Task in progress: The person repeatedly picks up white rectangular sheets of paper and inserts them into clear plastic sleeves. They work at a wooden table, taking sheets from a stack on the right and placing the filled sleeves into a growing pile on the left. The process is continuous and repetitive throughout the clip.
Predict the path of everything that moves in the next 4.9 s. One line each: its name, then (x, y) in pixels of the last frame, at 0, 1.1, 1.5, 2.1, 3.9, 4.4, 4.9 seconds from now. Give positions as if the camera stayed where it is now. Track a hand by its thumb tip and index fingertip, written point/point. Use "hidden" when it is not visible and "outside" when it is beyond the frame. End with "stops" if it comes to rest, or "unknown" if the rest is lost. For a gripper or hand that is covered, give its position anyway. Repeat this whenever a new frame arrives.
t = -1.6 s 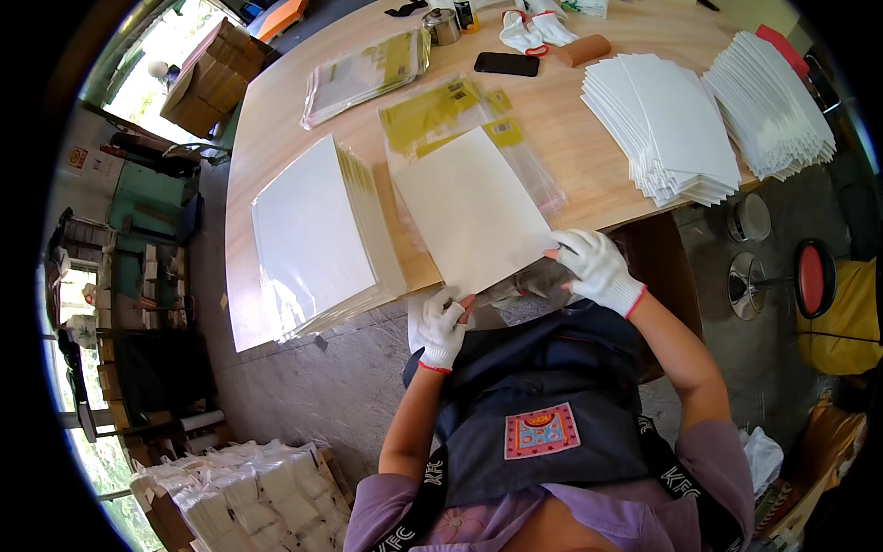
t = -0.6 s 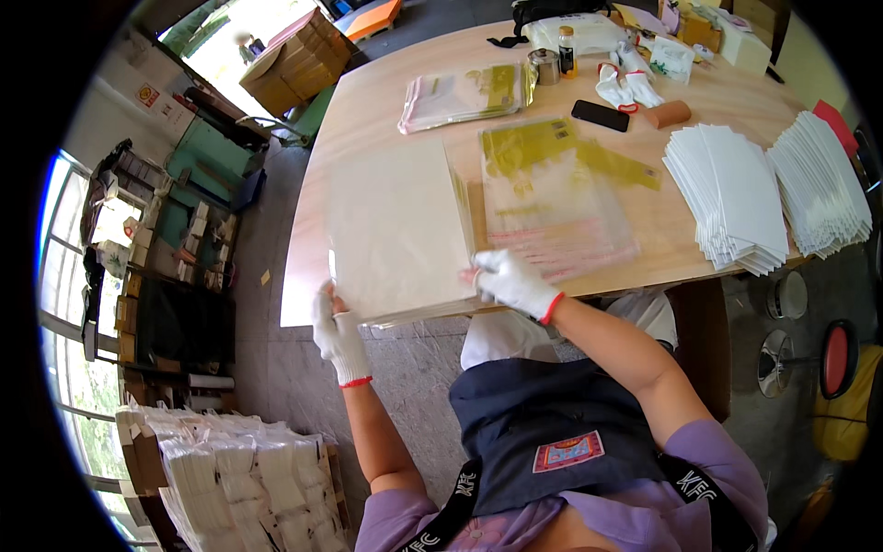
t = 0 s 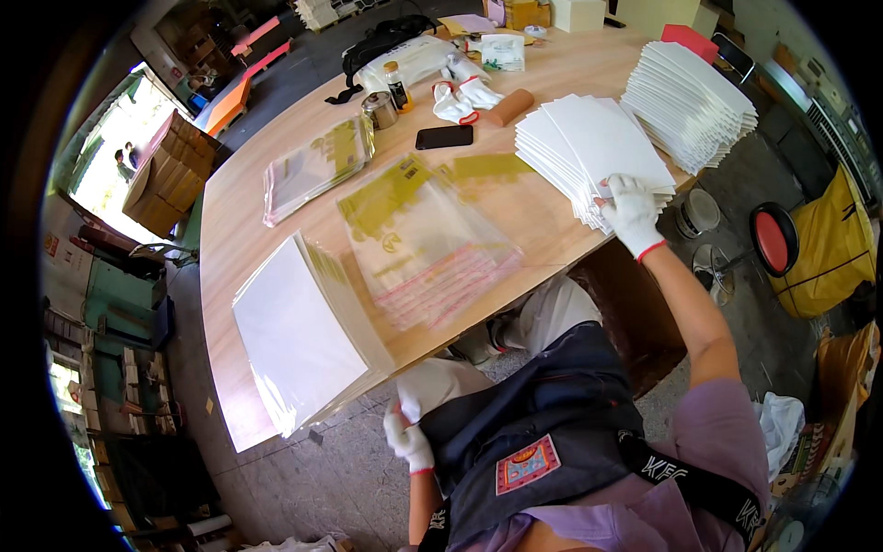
white paper sheet: (603, 146) (602, 179) (566, 321) (553, 290) (465, 270) (465, 273) (457, 271)
clear plastic sleeve with yellow header: (425, 241) (428, 241) (427, 241) (422, 245) (446, 262) (449, 262) (453, 267)
left hand: (404, 419)/(397, 403) (452, 287)/(449, 273) (444, 294)/(446, 279) (454, 294)/(461, 278) (462, 366)/(456, 361) (456, 354)/(449, 348) (453, 347)/(439, 333)
right hand: (601, 199)/(609, 186) (655, 215)/(652, 207) (634, 311)/(612, 300) (616, 314)/(607, 306) (666, 321)/(670, 318) (540, 297)/(547, 289) (540, 297)/(544, 306)

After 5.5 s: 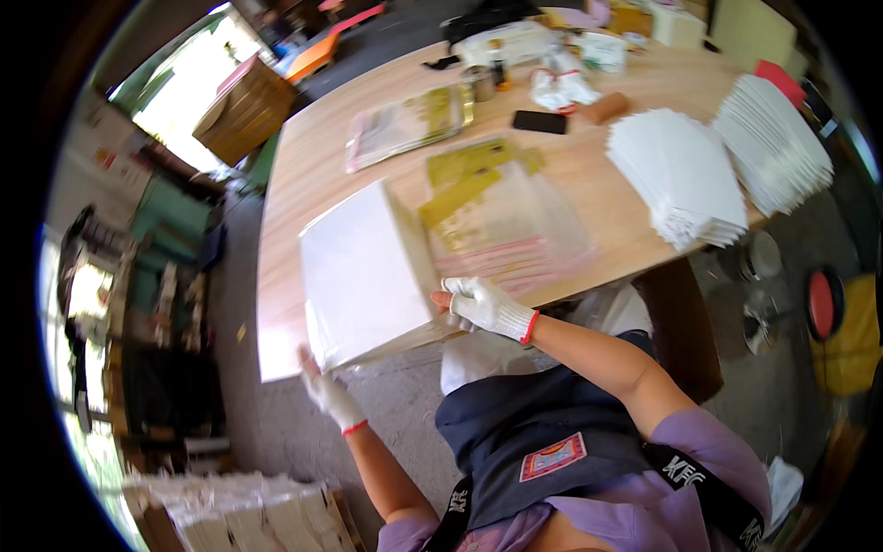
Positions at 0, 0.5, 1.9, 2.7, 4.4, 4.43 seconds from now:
white paper sheet: (686, 166) (696, 168) (589, 291) (577, 303) (524, 263) (523, 265)
clear plastic sleeve with yellow header: (497, 232) (497, 232) (497, 216) (508, 234) (516, 243) (514, 245)
left hand: (321, 367)/(303, 349) (448, 374)/(446, 360) (484, 281)/(494, 267) (556, 315)/(555, 302) (504, 348)/(502, 349) (502, 349)/(499, 351)
right hand: (444, 298)/(452, 307) (734, 219)/(726, 224) (663, 307)/(652, 303) (632, 334)/(623, 331) (600, 307)/(602, 293) (596, 306)/(599, 295)

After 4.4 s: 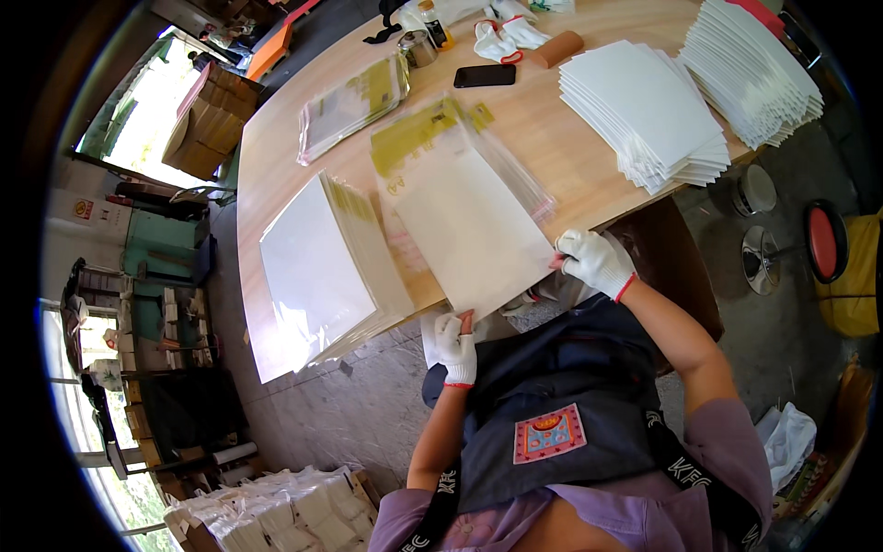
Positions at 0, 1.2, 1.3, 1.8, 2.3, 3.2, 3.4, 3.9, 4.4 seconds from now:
white paper sheet: (477, 232) (309, 275) stops
white paper sheet: (648, 105) (648, 105) (648, 105) (652, 103) (655, 145) (570, 284) (574, 245) (552, 247) (538, 262)
clear plastic sleeve with yellow header: (464, 213) (309, 275) stops
clear plastic sleeve with yellow header: hidden (445, 190) (445, 190) (445, 190) (455, 180) (450, 182) (445, 181) (447, 180) (464, 202)
left hand: (471, 320)/(468, 323) (340, 374)/(327, 365) (370, 374)/(360, 364) (456, 253)/(442, 233) (478, 242)/(475, 221) (455, 245)/(459, 230) (451, 247)/(454, 233) (447, 244)/(448, 221) (532, 278)/(530, 265)
right hand: (561, 264)/(563, 252) (495, 231)/(486, 230) (593, 193)/(588, 192) (677, 157)/(678, 161) (710, 190)/(707, 180) (648, 274)/(626, 265) (643, 265)/(629, 253) (614, 281)/(603, 273) (591, 307)/(582, 307)

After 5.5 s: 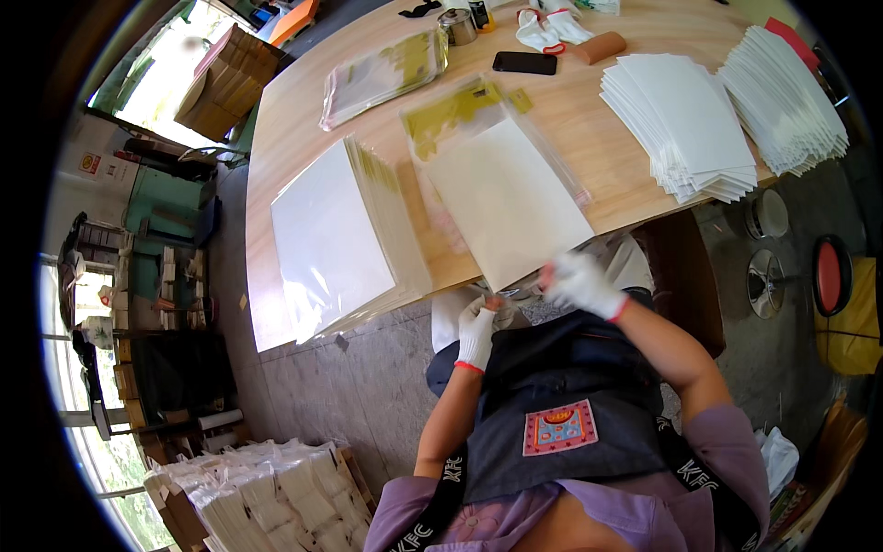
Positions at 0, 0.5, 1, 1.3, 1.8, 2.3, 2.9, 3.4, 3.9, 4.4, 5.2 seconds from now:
white paper sheet: (508, 204) (511, 209) (502, 222) (443, 216) (329, 237) stops
white paper sheet: (684, 116) (684, 116) (684, 116) (684, 116) (684, 116) (693, 116) (700, 155) (606, 290) (594, 249) (583, 266) (516, 191)
clear plastic sleeve with yellow header: (494, 186) (497, 191) (490, 201) (439, 210) (329, 237) stops
clear plastic sleeve with yellow header: hidden hidden hidden hidden (487, 164) (487, 164) (505, 165) (502, 162) (494, 160) (487, 179) (504, 178)
left hand: (494, 297)/(500, 300) (499, 304)/(500, 293) (475, 297)/(466, 283) (413, 329)/(397, 304) (309, 333)/(296, 319) (461, 311)/(462, 301) (505, 239)/(503, 217) (479, 234)/(482, 217) (481, 226)/(496, 214) (534, 254)/(525, 237) (544, 285)/(547, 275)
right hand: (550, 279)/(547, 280) (637, 272)/(637, 254) (590, 242)/(596, 251) (536, 267)/(537, 275) (422, 252)/(427, 261) (711, 178)/(704, 180) (722, 202)/(718, 205) (677, 289)/(655, 274) (656, 286)/(646, 278) (643, 314)/(633, 305) (567, 256)/(551, 255)

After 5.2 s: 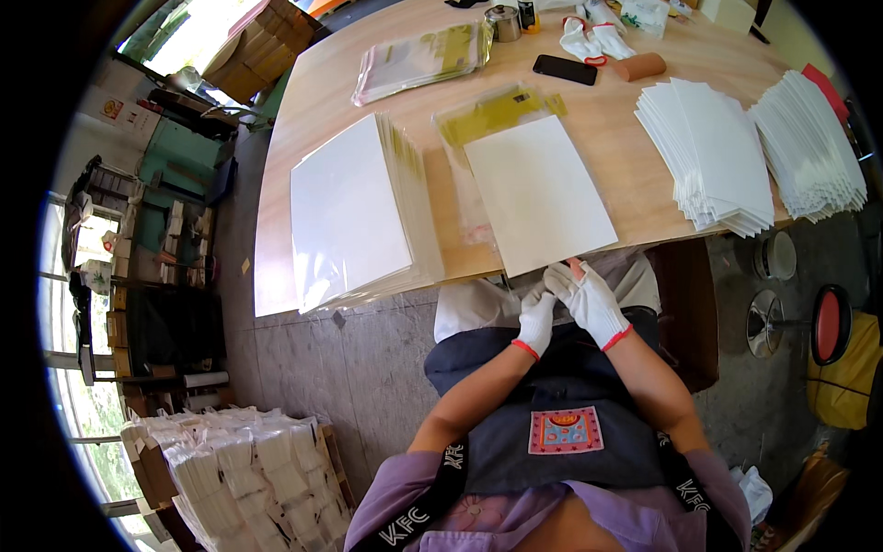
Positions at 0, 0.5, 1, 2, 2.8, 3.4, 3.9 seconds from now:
white paper sheet: (539, 193) (540, 195) (542, 206) (471, 204) (352, 211) stops
white paper sheet: (715, 144) (715, 144) (715, 144) (715, 144) (715, 144) (724, 150) (712, 172)
clear plastic sleeve with yellow header: (530, 179) (530, 181) (532, 190) (468, 198) (352, 211) stops
left hand: (553, 290)/(557, 281) (503, 282)/(509, 287) (497, 298)/(497, 296) (432, 289)/(413, 254) (483, 317)/(473, 294) (532, 218)/(533, 195) (518, 228)/(524, 213)
right hand: (580, 265)/(565, 261) (516, 291)/(521, 282) (704, 319)/(708, 314) (563, 257)/(555, 256) (701, 200)/(710, 192) (707, 198)/(713, 195) (742, 231)/(731, 241)

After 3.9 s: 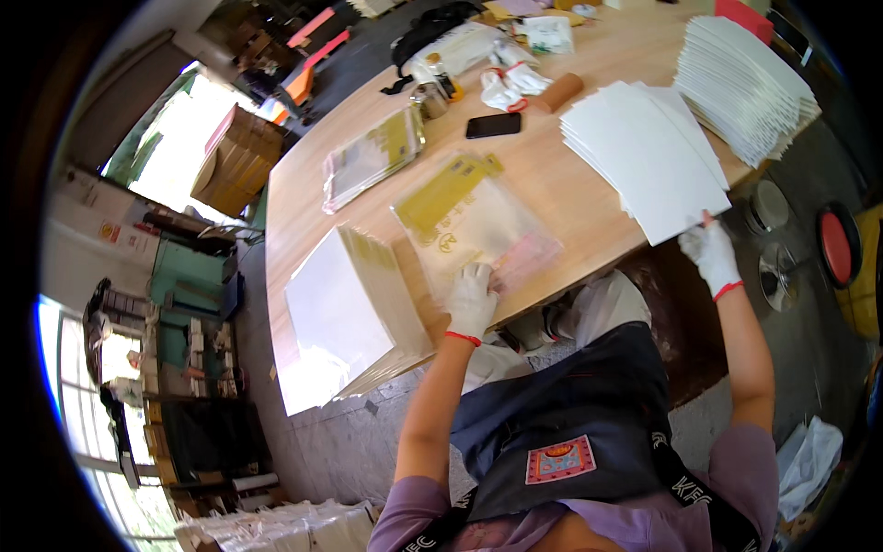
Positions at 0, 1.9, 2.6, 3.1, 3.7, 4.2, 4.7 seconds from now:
white paper sheet: (654, 166) (516, 275) (499, 256) (503, 264) (500, 272) (447, 276) (335, 311)
clear plastic sleeve with yellow header: (475, 232) (496, 252) (488, 247) (491, 252) (487, 258) (443, 271) (335, 311)
left hand: (489, 288)/(490, 274) (564, 329)/(563, 317) (502, 348)/(510, 351) (493, 358)/(491, 355) (486, 345)/(478, 343) (416, 368)/(408, 353) (323, 397)/(310, 387)
right hand: (703, 209)/(696, 224) (587, 312)/(574, 312) (511, 347)/(516, 338) (696, 312)/(702, 306) (576, 297)/(585, 292) (537, 304)/(539, 311) (412, 312)/(427, 319)

